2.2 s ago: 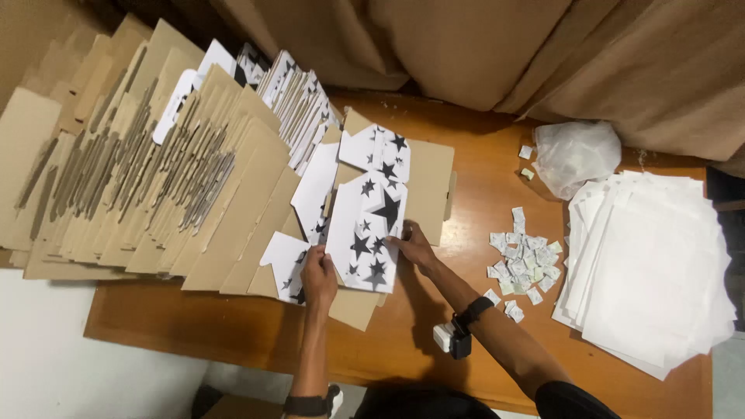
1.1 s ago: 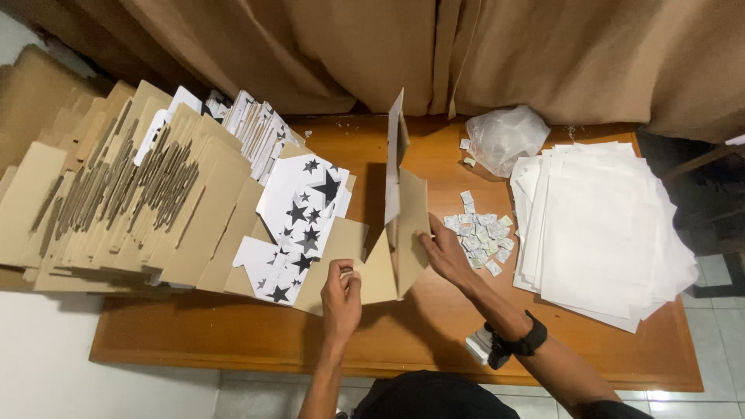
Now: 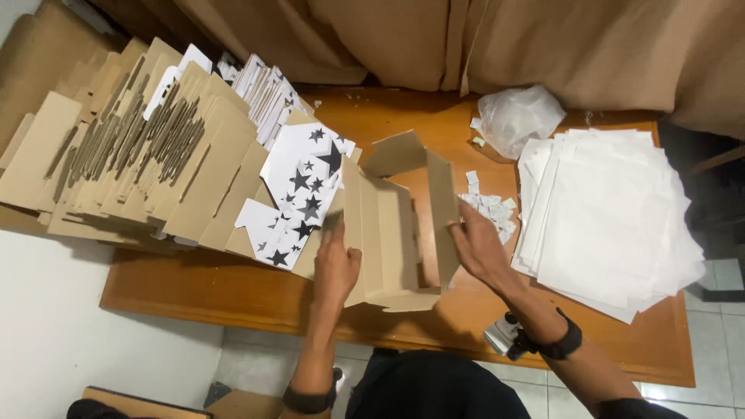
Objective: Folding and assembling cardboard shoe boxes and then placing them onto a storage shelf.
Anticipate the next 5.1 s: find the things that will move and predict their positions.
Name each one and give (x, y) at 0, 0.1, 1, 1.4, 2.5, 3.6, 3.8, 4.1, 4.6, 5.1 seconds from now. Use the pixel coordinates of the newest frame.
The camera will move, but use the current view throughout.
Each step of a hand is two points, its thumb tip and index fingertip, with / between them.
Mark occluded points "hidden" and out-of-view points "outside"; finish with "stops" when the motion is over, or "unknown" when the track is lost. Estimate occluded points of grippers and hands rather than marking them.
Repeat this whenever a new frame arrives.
star-patterned cardboard shoe box: (398, 227) (395, 233) (394, 250) (397, 249) (401, 252) (401, 246) (397, 243) (398, 246) (394, 250) (389, 247)
left hand: (350, 250)/(339, 219) (356, 253)/(344, 221) (390, 271)/(369, 230) (397, 271)/(373, 232) (401, 279)/(386, 235) (408, 273)/(392, 231) (392, 271)/(388, 228) (381, 271)/(391, 231) (376, 264)/(400, 236) (397, 282)/(403, 228)
right hand: (451, 219)/(449, 192) (440, 227)/(437, 201) (398, 267)/(402, 225) (394, 269)/(401, 226) (396, 261)/(405, 203) (413, 276)/(421, 232) (410, 280)/(416, 236) (438, 245)/(457, 222) (440, 254)/(432, 233) (424, 263)/(419, 229)

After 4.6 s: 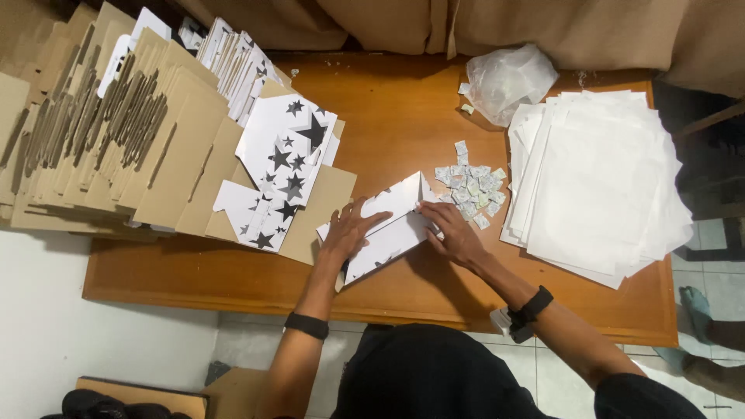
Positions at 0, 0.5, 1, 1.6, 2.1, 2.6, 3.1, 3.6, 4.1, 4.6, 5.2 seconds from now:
left hand: (364, 243)/(388, 213) (386, 261)/(391, 204) (396, 237)/(392, 208) (387, 223)/(391, 208) (389, 237)/(386, 219) (333, 290)/(301, 246) (353, 276)/(350, 239) (354, 276)/(357, 244) (354, 274)/(357, 245) (359, 272)/(358, 243) (336, 240)/(331, 239)
right hand: (429, 231)/(420, 210) (414, 240)/(407, 205) (425, 251)/(409, 215) (429, 253)/(411, 225) (417, 247)/(410, 224) (403, 250)/(407, 233) (391, 239)/(397, 223) (380, 232)/(366, 219) (380, 231)/(368, 219) (380, 237)/(369, 223) (433, 215)/(449, 196)

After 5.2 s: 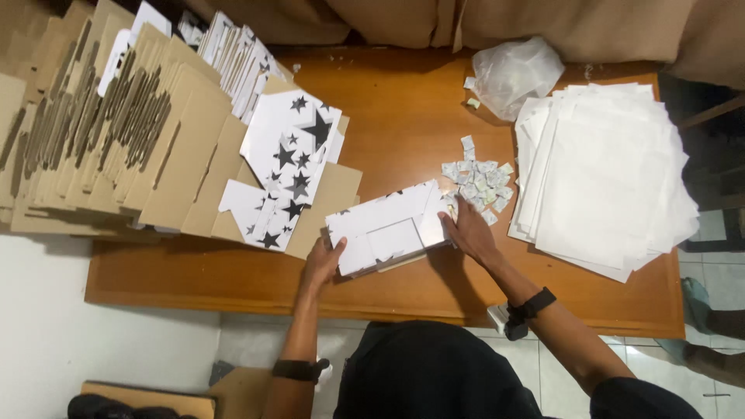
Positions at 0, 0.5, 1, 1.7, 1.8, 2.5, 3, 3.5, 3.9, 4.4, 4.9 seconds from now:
star-patterned cardboard shoe box: (388, 229) (385, 212) (379, 192) (393, 230) (394, 229) (408, 199) (411, 197) (385, 229) (386, 224) (380, 241) (378, 255)
left hand: (345, 240)/(339, 238) (344, 225)/(311, 206) (338, 242)/(306, 210) (349, 246)/(329, 227) (343, 239)/(333, 230) (430, 260)/(425, 239) (382, 225)/(377, 216) (368, 267)/(360, 272) (328, 230)/(306, 216) (328, 280)/(327, 275) (331, 297)/(328, 293)
right hand: (443, 215)/(459, 196) (442, 209)/(461, 199) (438, 222)/(464, 181) (433, 249)/(465, 207) (434, 244)/(459, 211) (416, 255)/(443, 208) (451, 241)/(456, 208) (445, 218)/(448, 213) (437, 235)/(463, 218) (441, 236)/(445, 214) (434, 238)/(431, 214)

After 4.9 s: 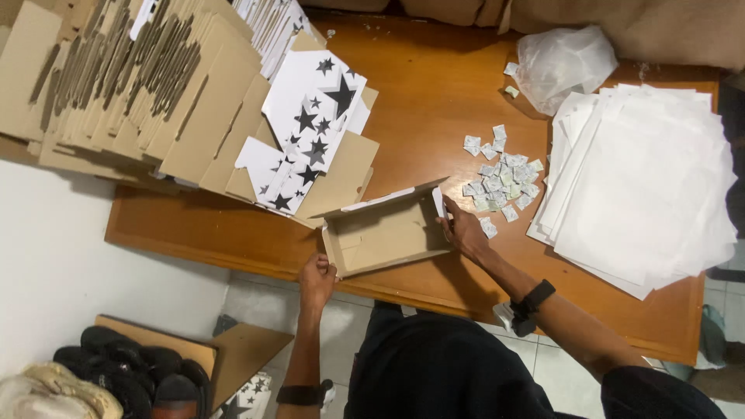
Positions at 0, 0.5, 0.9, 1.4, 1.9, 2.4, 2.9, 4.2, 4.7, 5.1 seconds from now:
star-patterned cardboard shoe box: (385, 230) (375, 241) (366, 233) (359, 232) (359, 210) stops
white tissue paper sheet: (638, 191) (638, 191) (638, 191) (638, 191) (638, 191) (638, 191) (638, 191) (602, 181) (615, 181) (519, 169)
left hand: (334, 265)/(331, 261) (322, 269)/(298, 251) (316, 269)/(307, 236) (309, 272)/(297, 252) (357, 295)/(347, 264) (436, 280)/(430, 247) (506, 237)/(498, 208) (572, 175)/(572, 154) (568, 166)/(569, 157) (469, 191)/(468, 180)
right hand: (442, 219)/(443, 195) (427, 221)/(428, 199) (421, 229)/(411, 189) (411, 236)/(413, 192) (463, 278)/(490, 237) (508, 284)/(537, 252) (541, 245)/(563, 215) (653, 203)/(671, 198) (704, 198)/(698, 199) (598, 180)/(594, 176)

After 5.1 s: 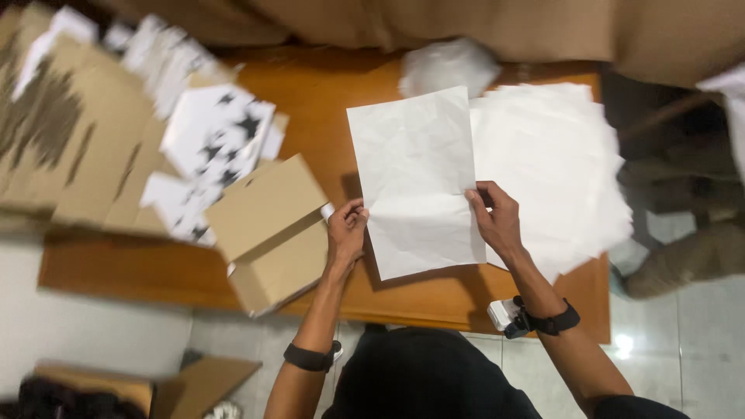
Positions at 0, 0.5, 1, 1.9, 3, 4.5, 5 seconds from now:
white tissue paper sheet: (417, 186) (284, 242) (275, 301) (308, 255) (320, 253) (336, 264) (338, 268)
left hand: (366, 212)/(365, 202) (263, 310)/(263, 310) (212, 336)/(168, 320) (237, 273)/(231, 276) (256, 268)/(223, 260) (301, 287)/(301, 251) (303, 288)/(307, 258)
right hand: (468, 192)/(468, 188) (321, 227)/(320, 220) (272, 279)/(263, 276) (344, 239)/(356, 227) (367, 240)/(376, 210) (352, 276)/(335, 235) (354, 259)/(343, 242)

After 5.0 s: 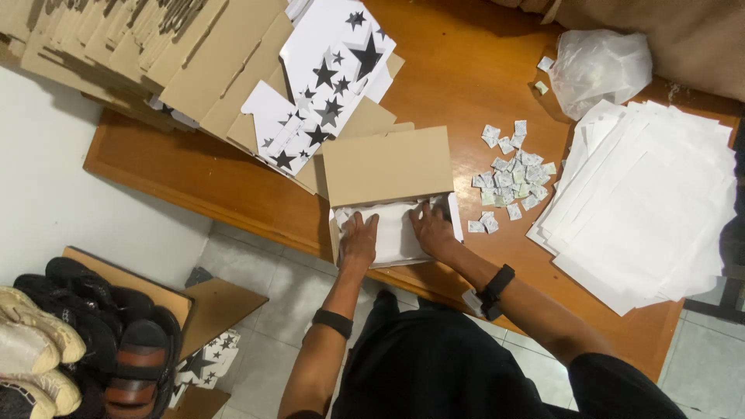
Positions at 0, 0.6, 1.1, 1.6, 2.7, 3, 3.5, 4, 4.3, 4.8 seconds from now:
white tissue paper sheet: (393, 233) (392, 222) (393, 223) (387, 216) stops
small silica gel packet: hidden hidden hidden hidden (550, 163) (547, 159) (547, 160) (573, 170) (517, 196) (385, 228)
left hand: (364, 245)/(374, 215) (378, 235)/(390, 226) (386, 236)/(384, 219) (479, 258)/(466, 217) (540, 172)/(536, 155) (532, 173)/(532, 154) (534, 174)/(537, 159) (570, 169)/(564, 163) (513, 195)/(506, 191) (380, 225)/(378, 226)
right hand: (422, 229)/(414, 209) (412, 232)/(403, 220) (412, 240)/(403, 218) (490, 258)/(506, 217) (561, 170)/(573, 148) (564, 163)/(565, 147) (560, 164)/(564, 149) (578, 175)/(583, 164) (523, 201)/(524, 191) (391, 227)/(389, 217)

